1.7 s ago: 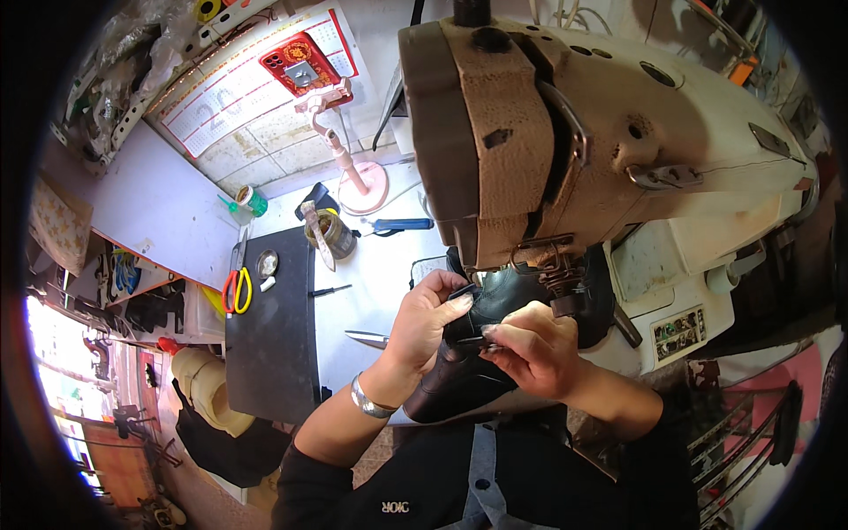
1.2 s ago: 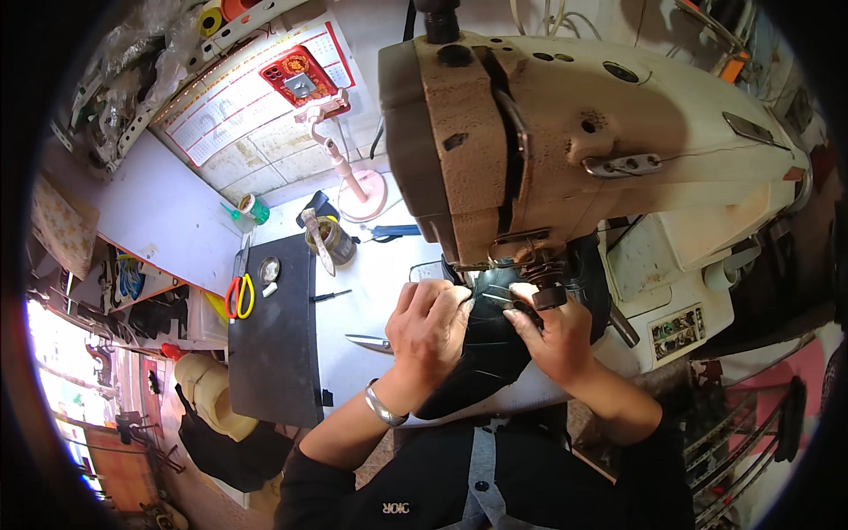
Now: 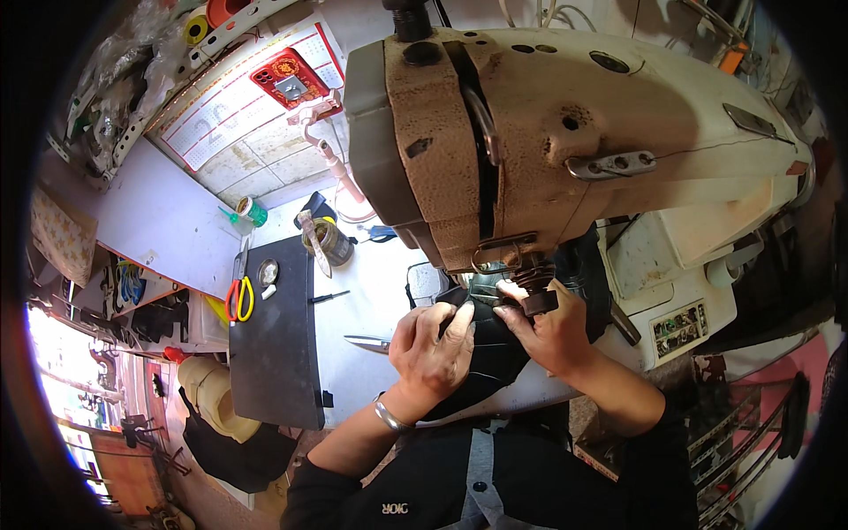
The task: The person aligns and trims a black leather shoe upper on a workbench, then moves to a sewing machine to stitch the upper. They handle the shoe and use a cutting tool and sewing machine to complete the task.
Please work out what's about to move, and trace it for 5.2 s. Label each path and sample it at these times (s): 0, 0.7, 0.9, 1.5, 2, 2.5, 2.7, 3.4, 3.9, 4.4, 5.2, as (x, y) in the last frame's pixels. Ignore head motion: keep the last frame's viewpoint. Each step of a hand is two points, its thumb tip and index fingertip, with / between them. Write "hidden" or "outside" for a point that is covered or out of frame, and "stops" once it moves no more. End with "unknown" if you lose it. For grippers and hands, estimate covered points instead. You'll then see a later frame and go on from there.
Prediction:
small thread snips: (497, 299) (496, 300) (496, 299) (510, 296) (498, 302) (491, 299) (491, 299) (490, 299) (489, 302) (496, 315) (490, 322)
left hand: (463, 324)/(469, 305) (461, 316)/(457, 293) (461, 303)/(455, 294) (463, 306)/(452, 305) (453, 308)/(451, 303) (453, 320)/(462, 302) (454, 322)/(460, 309) (455, 320)/(457, 312) (453, 323)/(464, 309) (453, 335)/(470, 322) (457, 335)/(462, 324)
right hand: (505, 310)/(506, 293) (505, 309)/(503, 291) (505, 309)/(503, 291) (520, 309)/(527, 285) (504, 318)/(510, 303) (497, 313)/(506, 300) (499, 314)/(501, 292) (497, 313)/(499, 292) (496, 313)/(499, 293) (498, 325)/(502, 306) (493, 333)/(492, 311)

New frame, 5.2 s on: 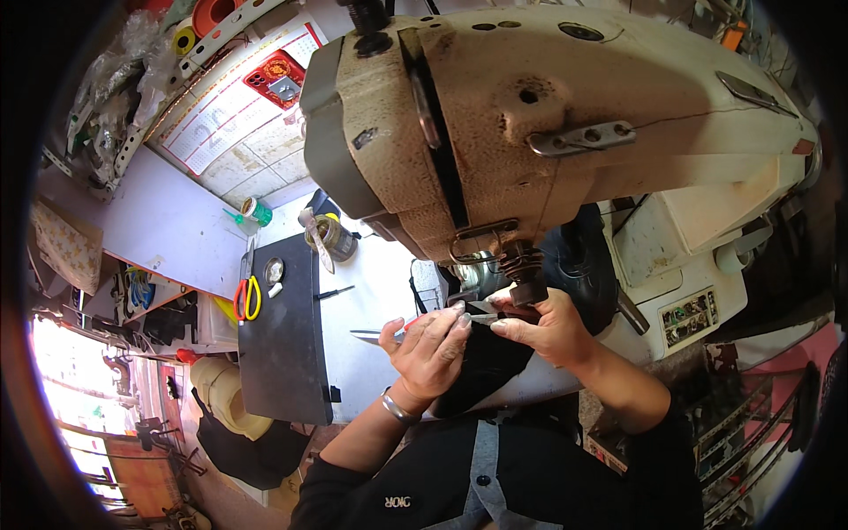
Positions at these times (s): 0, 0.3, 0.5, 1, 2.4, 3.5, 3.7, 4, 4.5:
black leather shoe: (490, 352) (500, 338) (505, 338) (496, 346) (477, 336) stops
small thread snips: (490, 314) (557, 295) (566, 292) (561, 287) (551, 345) (545, 362) stops
left hand: (458, 327)/(463, 316) (466, 326)/(456, 327) (474, 322)/(463, 314) (455, 306)/(447, 290) (465, 287)/(465, 281) (467, 281)/(466, 287) (468, 278)/(471, 284) stops
right hand: (494, 325)/(493, 302) (529, 298)/(535, 276) (540, 299)/(554, 274) (529, 303)/(501, 300) (538, 348)/(546, 329) (478, 268)/(476, 247) stops

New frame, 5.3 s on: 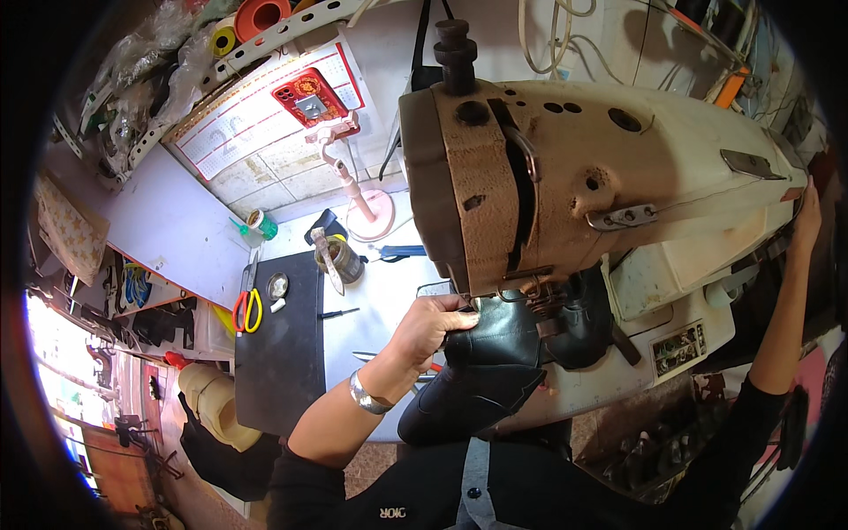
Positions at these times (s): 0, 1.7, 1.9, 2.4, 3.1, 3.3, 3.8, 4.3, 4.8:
right hand: (808, 183)/(808, 171) (808, 202)/(802, 192) (801, 212)/(791, 200) (529, 339)/(510, 324) (509, 333)/(501, 320) (520, 334)/(507, 317) (720, 290)/(751, 275) (701, 295)/(729, 280) (594, 346)/(626, 313)

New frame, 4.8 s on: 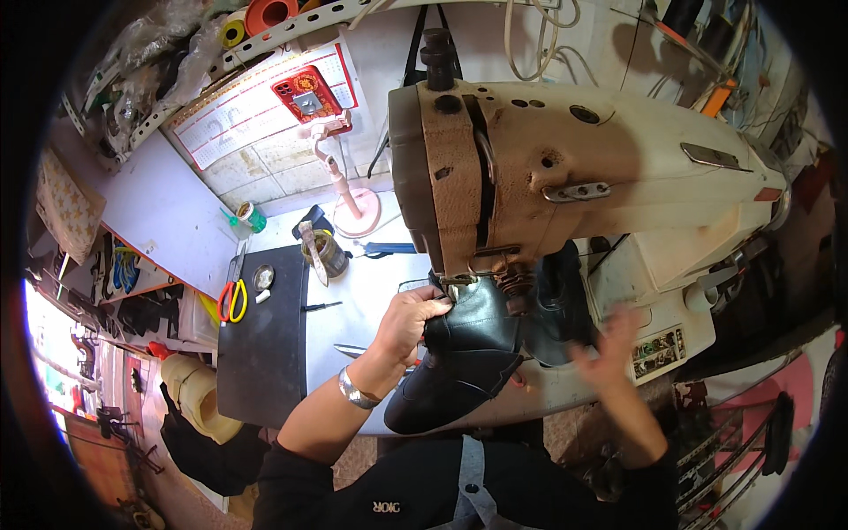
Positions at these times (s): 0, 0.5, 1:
right hand: (571, 343)/(602, 310) (491, 307)/(480, 296) (497, 301)/(493, 295)

